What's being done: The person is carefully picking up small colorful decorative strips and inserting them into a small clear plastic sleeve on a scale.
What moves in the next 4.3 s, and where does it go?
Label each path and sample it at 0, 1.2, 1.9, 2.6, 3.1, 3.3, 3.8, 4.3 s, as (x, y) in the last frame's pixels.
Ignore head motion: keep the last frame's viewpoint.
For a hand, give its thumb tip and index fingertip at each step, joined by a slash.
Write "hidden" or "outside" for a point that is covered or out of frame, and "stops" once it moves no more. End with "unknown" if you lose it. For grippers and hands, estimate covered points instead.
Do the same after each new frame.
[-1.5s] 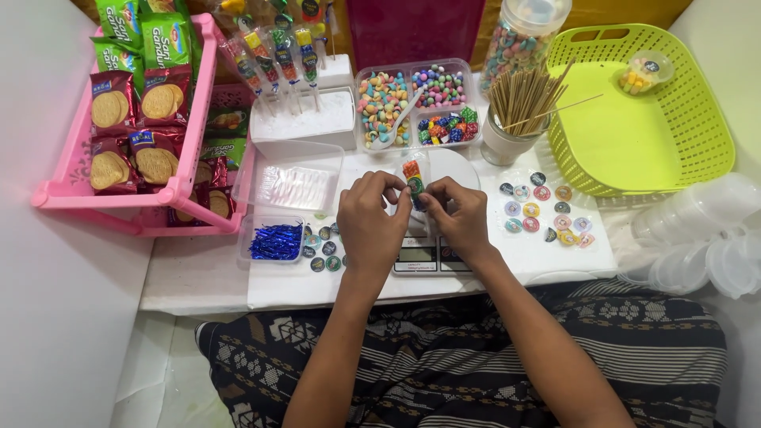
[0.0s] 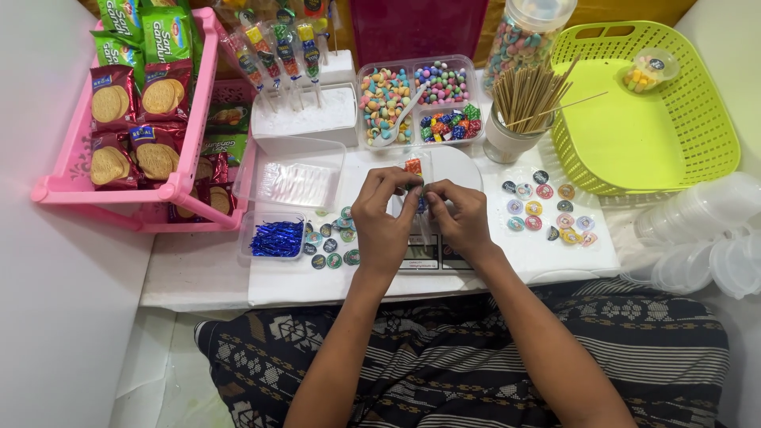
wrapped skewer of colorful dice: (416, 178) (424, 179) (430, 170) (318, 42) (319, 42) (319, 45) (317, 51) (326, 53)
round green sticker: hidden (424, 176) (428, 171) (318, 47) (322, 47) (322, 50) (319, 54) (327, 56)
left hand: (420, 186)/(422, 180) (419, 189)/(395, 155) (426, 198)/(423, 185) (329, 82)/(324, 72) (323, 80)/(322, 67) (323, 86)/(321, 71) (319, 89)/(321, 77) (328, 93)/(326, 90)
right hand: (429, 193)/(422, 202) (437, 181)/(428, 194) (443, 176)/(432, 182) (450, 170)/(431, 169) (446, 174)/(429, 172) stops

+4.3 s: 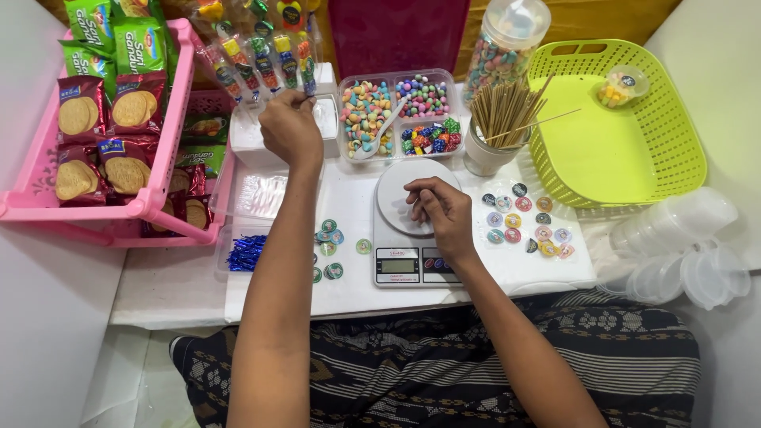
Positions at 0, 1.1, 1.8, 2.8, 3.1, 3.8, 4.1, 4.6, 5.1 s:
left hand: (309, 104)/(306, 101) (304, 106)/(301, 102) (306, 99)/(303, 101) (393, 191)/(386, 180) (413, 207)/(406, 194) stops
right hand: (423, 187)/(405, 189) (422, 186)/(404, 191) (421, 187)/(403, 191) (462, 173)/(441, 172) (527, 152)/(532, 136) (526, 144)/(523, 136) (523, 144)/(523, 144) (519, 147)/(508, 144) (525, 146)/(526, 143)

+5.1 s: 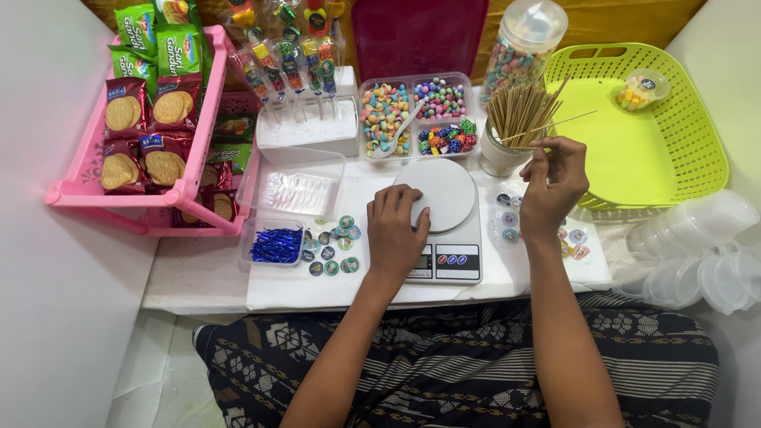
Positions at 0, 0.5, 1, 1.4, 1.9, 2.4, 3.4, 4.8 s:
thin wooden skewer: (527, 147) (542, 147) (570, 149) (580, 148) (475, 171) (475, 176) (483, 178) (482, 174)
left hand: (427, 207)/(421, 196) (427, 209)/(421, 197) (423, 212)/(418, 196) (424, 212)/(419, 196) (432, 207)/(422, 199) (430, 207)/(423, 198) (452, 115)/(446, 107) (447, 125)/(451, 113)
right hand: (541, 144)/(542, 141) (572, 143)/(574, 142) (628, 154)/(628, 165) (648, 168)/(646, 172) (530, 170)/(528, 178) (524, 177)/(520, 181) stops

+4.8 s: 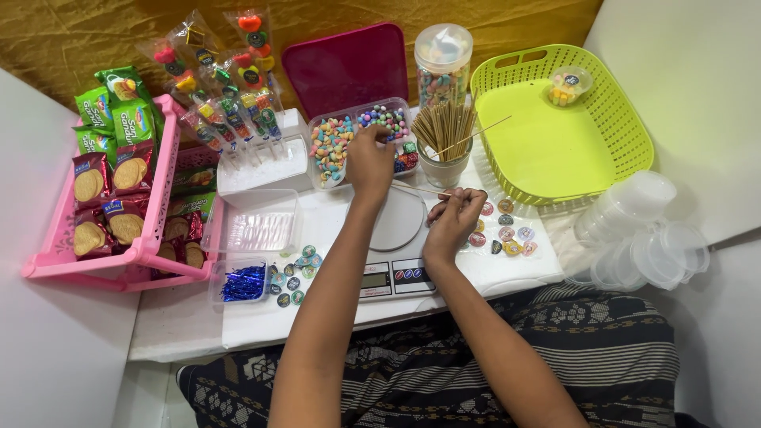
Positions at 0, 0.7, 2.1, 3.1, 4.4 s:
thin wooden skewer: (423, 190) (410, 205) (406, 208) (399, 209) (397, 194)
blue dice bead: hidden (364, 212) hidden (375, 221) (396, 194)
left hand: (386, 149)/(388, 138) (363, 218)/(363, 204) (372, 220)/(376, 213) (379, 220)/(377, 213) (348, 212)/(338, 198)
right hand: (463, 190)/(458, 195) (460, 191)/(461, 196) (447, 185)/(448, 194) (425, 186)/(429, 196) (399, 197)/(400, 193)

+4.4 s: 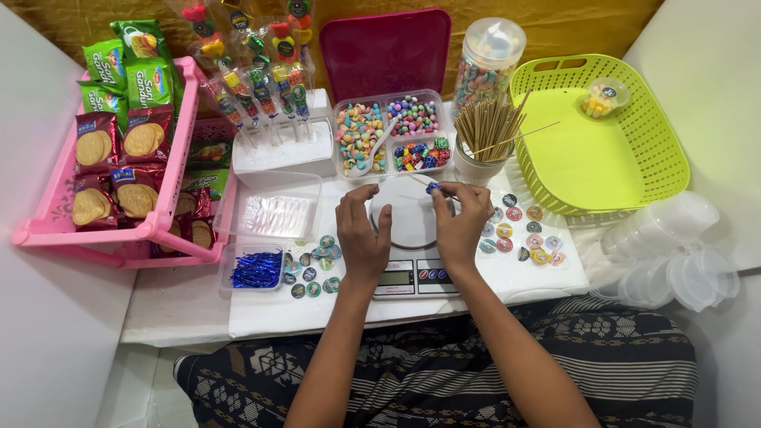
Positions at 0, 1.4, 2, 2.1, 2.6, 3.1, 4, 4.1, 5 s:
thin wooden skewer: (433, 188) (454, 182) (441, 186) (441, 187) (442, 187) (445, 189) stops
blue dice bead: (432, 188) (453, 181) (440, 186) (440, 187) (440, 187) (440, 185) (445, 187) (446, 188) hidden
red dice bead: hidden hidden (413, 164) (412, 164) (420, 171) (433, 178) (439, 182) stops
left hand: (389, 203)/(376, 187) (407, 144)/(411, 144) (408, 169)/(414, 169) (409, 168)/(413, 168) (418, 175)/(419, 173) (436, 185)/(432, 184) (436, 194)/(428, 178) (426, 192)/(423, 167) (406, 166)/(402, 168)
right hand: (434, 192)/(436, 187) (455, 185)/(456, 183) (441, 189)/(442, 189) (441, 189)/(441, 188) (441, 190)/(442, 189) (442, 188)/(441, 186) stops

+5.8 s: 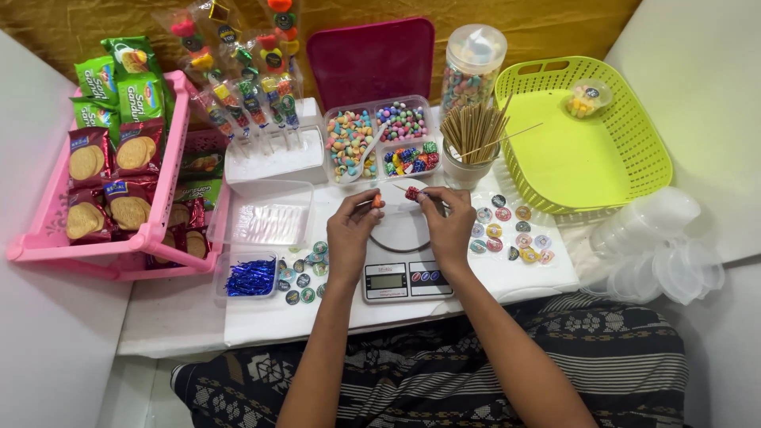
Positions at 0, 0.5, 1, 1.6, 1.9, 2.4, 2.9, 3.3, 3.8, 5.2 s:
thin wooden skewer: (421, 197) (413, 206) (412, 208) (410, 210) (410, 210) (410, 212) (416, 206) (424, 203) stops
red dice bead: (413, 194) (402, 205) (400, 208) (398, 211) (397, 212) (399, 213) (407, 206) (414, 201) stops
orange dice bead: (377, 202) (375, 201) (379, 207) (388, 212) (388, 212) (389, 214) (399, 206) (406, 199) stops
left hand: (379, 211)/(378, 191) (376, 206)/(381, 186) (377, 210)/(386, 196) (387, 216)/(393, 200) (388, 217)/(391, 201) (390, 219)/(394, 203) (400, 199)/(398, 172) (425, 149)/(420, 149) (410, 150)/(419, 150) (370, 215)/(376, 195)
right hand: (420, 198)/(420, 195) (410, 205)/(410, 206) (410, 207)/(410, 208) (404, 206)/(405, 209) (404, 204)/(404, 208) (404, 205)/(404, 209) (411, 200)/(413, 204) (416, 196)/(419, 201) (416, 196)/(421, 201) (419, 201)/(423, 203)

